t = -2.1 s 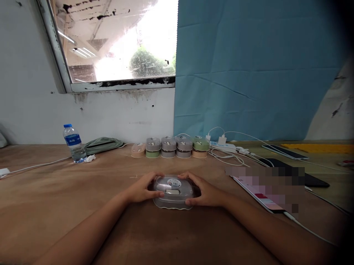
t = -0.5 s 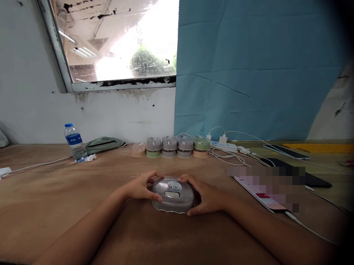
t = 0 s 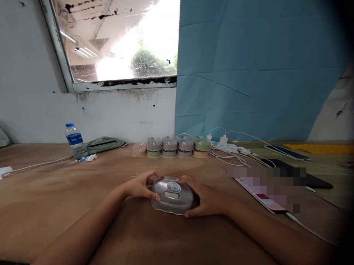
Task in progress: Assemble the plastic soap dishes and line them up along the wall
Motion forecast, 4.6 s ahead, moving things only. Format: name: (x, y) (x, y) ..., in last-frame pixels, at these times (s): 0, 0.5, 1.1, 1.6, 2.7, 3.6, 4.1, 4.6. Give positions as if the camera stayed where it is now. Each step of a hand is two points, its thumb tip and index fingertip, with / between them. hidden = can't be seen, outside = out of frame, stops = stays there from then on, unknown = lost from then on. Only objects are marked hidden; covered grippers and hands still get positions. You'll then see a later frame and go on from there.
gray slotted soap dish insert: (172, 197) (172, 197) (173, 198) (173, 198) (179, 173) (132, 141) (136, 142) (139, 144)
clear soap dish lid with sticker: (173, 191) (172, 191) (173, 191) (173, 192) (179, 170) (131, 137) (135, 139) (139, 140)
left hand: (158, 202)/(163, 179) (157, 202)/(163, 179) (158, 203)/(164, 178) (158, 204)/(165, 180) (176, 185)/(164, 169) (127, 138)/(124, 140) unknown
right hand: (190, 218)/(178, 184) (182, 213)/(176, 184) (188, 217)/(177, 182) (192, 222)/(178, 184) (180, 189)/(188, 167) (184, 195)/(178, 181) (184, 195)/(180, 185) (184, 195)/(180, 186)

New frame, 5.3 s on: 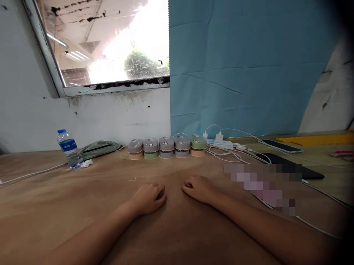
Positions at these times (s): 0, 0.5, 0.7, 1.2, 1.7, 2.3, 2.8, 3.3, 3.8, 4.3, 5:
gray slotted soap dish insert: (136, 146) (136, 146) (136, 146) (136, 146) (136, 146) (136, 146) (135, 147) (127, 152) (170, 191) (170, 194) (168, 199)
clear soap dish lid with sticker: (135, 143) (135, 143) (135, 143) (135, 143) (135, 143) (136, 143) (134, 145) (126, 149) (169, 184) (169, 185) (151, 178)
left hand: (166, 196)/(162, 198) (156, 187)/(152, 190) (154, 187)/(152, 189) (154, 187)/(151, 190) (153, 187)/(151, 189) (139, 154)/(131, 147) (137, 151)/(128, 144) (129, 161)/(119, 156) (152, 206)/(153, 181) (159, 203)/(156, 182) (137, 169)/(134, 172)

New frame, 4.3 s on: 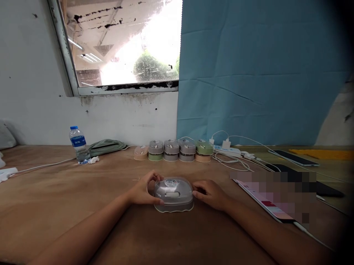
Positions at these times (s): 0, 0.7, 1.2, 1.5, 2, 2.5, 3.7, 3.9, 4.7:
gray slotted soap dish insert: (173, 197) (171, 201) (171, 201) (171, 201) (171, 201) (171, 201) (171, 200) (176, 199) (121, 147)
clear soap dish lid with sticker: (173, 188) (155, 179) (152, 180) (129, 175) (117, 161) (121, 157) (110, 174) stops
cream soap dish base: hidden hidden hidden hidden hidden hidden (171, 217) (174, 216) (178, 200)
left hand: (162, 204)/(160, 183) (141, 169)/(139, 172) (147, 194)/(147, 194) (122, 187)/(121, 186) (122, 167)/(123, 167) (119, 163)/(123, 162) (140, 182)/(134, 175) (178, 219)/(173, 184) (127, 149)/(114, 145)
right hand: (191, 191)/(200, 197) (188, 195)/(200, 200) (188, 195)/(200, 200) (188, 195)/(200, 201) (188, 193)/(199, 201) (187, 192)/(199, 200) (188, 211)/(177, 181) (188, 214)/(180, 176) (193, 211)/(185, 176)

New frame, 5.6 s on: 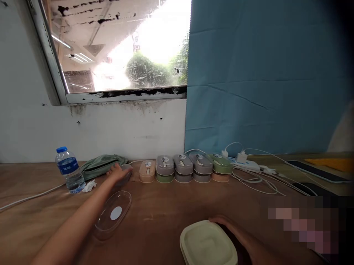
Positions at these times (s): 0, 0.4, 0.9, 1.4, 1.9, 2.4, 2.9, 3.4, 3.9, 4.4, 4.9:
clear soap dish lid with sticker: (114, 213) (116, 212) (112, 204) stops
cream soap dish base: (209, 245) (205, 246) (207, 244) (207, 246) (208, 246) (209, 248) (213, 219) (217, 240) (145, 199) (141, 177) (141, 175)
pink slotted soap dish insert: (148, 172) (148, 172) (148, 172) (148, 172) (148, 172) (146, 174) (192, 246) hidden hidden outside outside
clear soap dish lid with sticker: (148, 166) (148, 166) (148, 166) (148, 166) (148, 166) (144, 169) (176, 217) (191, 224) (209, 233) (211, 235) (211, 235)
right hand: outside/(212, 219) outside/(211, 227) outside/(215, 239) outside/(215, 241) outside/(216, 241) outside/(221, 243) (239, 244)/(238, 232) (242, 256)/(237, 236) (232, 231)/(220, 206) (236, 236)/(227, 229) (236, 240)/(224, 226)

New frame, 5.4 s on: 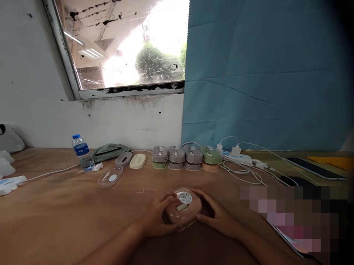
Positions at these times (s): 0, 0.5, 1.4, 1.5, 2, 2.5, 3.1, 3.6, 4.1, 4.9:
pink slotted soap dish insert: (183, 209) (179, 220) (181, 218) (182, 218) (183, 217) (183, 217) (183, 217) (183, 217) (183, 217) (181, 213)
clear soap dish lid with sticker: (183, 202) (173, 193) (156, 185) (144, 173) (107, 172) (110, 174) (111, 176) (110, 175) (110, 176) (107, 184)
left hand: (180, 232)/(181, 204) (164, 193)/(164, 192) (152, 193)/(156, 193) (143, 183)/(146, 181) (109, 175)/(111, 172) (112, 179)/(114, 179) (114, 180)/(112, 179) (114, 178)/(109, 177) (115, 178)/(107, 174) (138, 180)/(134, 173)
right hand: (198, 216)/(193, 190) (187, 209)/(187, 185) (191, 212)/(187, 205) (192, 213)/(187, 205) (193, 212)/(188, 204) (193, 212)/(188, 205) (193, 212)/(188, 205) (193, 212)/(188, 205) (193, 212)/(188, 205) (195, 234)/(187, 190)

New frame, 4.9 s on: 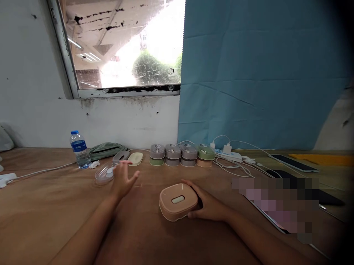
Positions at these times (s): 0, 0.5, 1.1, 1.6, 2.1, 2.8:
pink slotted soap dish insert: (178, 200) (175, 194) (173, 194) (174, 196) (174, 195) (169, 186)
cream soap dish base: (179, 216) (178, 209) (175, 210) (175, 213) (176, 210) (177, 203)
left hand: (137, 172)/(133, 165) (169, 215)/(167, 185) (164, 214)/(164, 185) (162, 217)/(165, 190) (164, 213)/(163, 195) (161, 201)/(159, 188)
right hand: (191, 217)/(184, 180) (186, 209)/(186, 175) (185, 208)/(187, 176) (184, 213)/(187, 177) stops

